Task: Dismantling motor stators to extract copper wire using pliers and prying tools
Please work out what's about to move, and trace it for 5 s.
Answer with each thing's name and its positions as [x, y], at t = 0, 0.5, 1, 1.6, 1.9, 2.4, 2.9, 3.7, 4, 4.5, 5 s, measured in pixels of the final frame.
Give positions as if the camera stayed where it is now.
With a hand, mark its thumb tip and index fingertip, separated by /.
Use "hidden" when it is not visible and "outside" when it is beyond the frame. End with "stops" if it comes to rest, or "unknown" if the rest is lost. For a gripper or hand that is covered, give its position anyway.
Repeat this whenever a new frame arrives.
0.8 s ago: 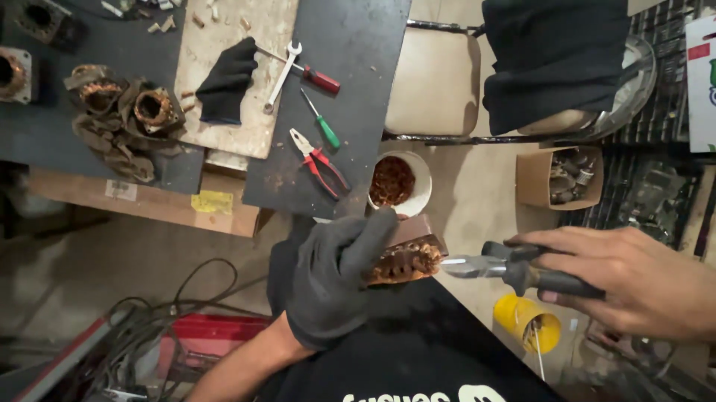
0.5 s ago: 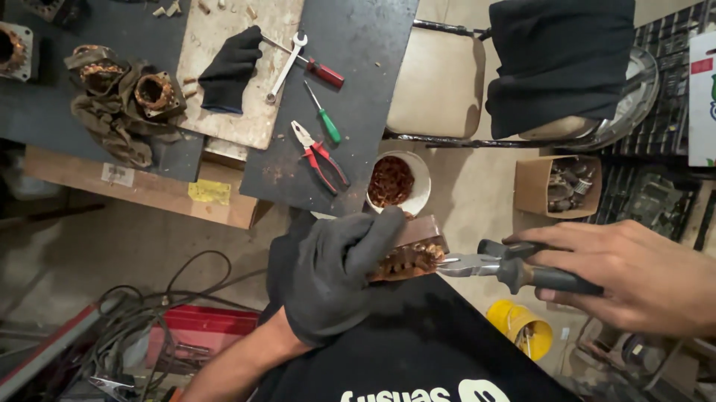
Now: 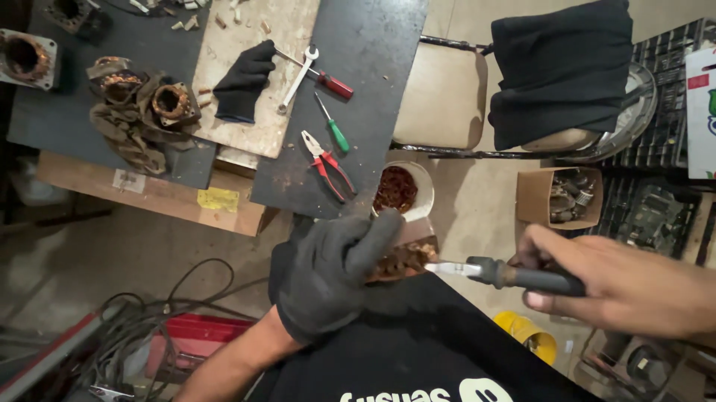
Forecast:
square brown motor stator with copper windings: [399, 252] [341, 228] [325, 197] [368, 208] [396, 219] [421, 228] [405, 229] [314, 205] [317, 209] [339, 226] [376, 254]
pliers with dark grey handles: [501, 274] [443, 260] [432, 246] [472, 253] [493, 257] [513, 268] [495, 257] [407, 232] [404, 244] [434, 272] [470, 289]
left hand: [402, 268]/[388, 218] [348, 245]/[320, 187] [341, 240]/[293, 153] [378, 250]/[350, 165] [406, 262]/[378, 178] [430, 258]/[408, 189] [373, 221]/[396, 191] [321, 242]/[295, 168] [317, 243]/[299, 168] [348, 254]/[323, 184] [393, 281]/[349, 212]
right hand: [517, 300]/[517, 283] [449, 284]/[464, 276] [439, 275]/[452, 246] [486, 282]/[478, 266] [512, 287]/[494, 266] [525, 292]/[515, 293] [503, 281]/[493, 226] [419, 266]/[461, 255] [416, 281]/[445, 278] [440, 305]/[478, 295] [484, 313]/[484, 272]

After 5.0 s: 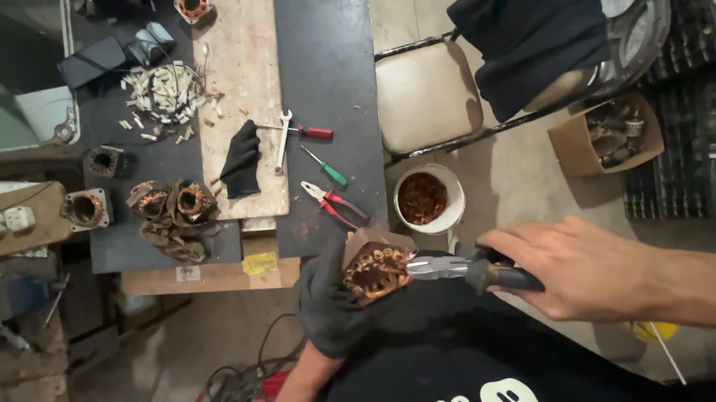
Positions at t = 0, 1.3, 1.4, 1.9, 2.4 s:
square brown motor stator with copper windings: [376, 266] [344, 252] [331, 250] [277, 230] [303, 216]
pliers with dark grey handles: [475, 270] [436, 262] [420, 263] [357, 249] [344, 236]
left hand: [402, 285]/[338, 236] [366, 273]/[310, 219] [354, 273]/[299, 217] [296, 244]/[248, 200] [313, 229]/[291, 190]
right hand: [495, 290]/[485, 249] [450, 294]/[481, 285] [431, 294]/[466, 285] [359, 272]/[378, 255] [357, 247]/[348, 229]

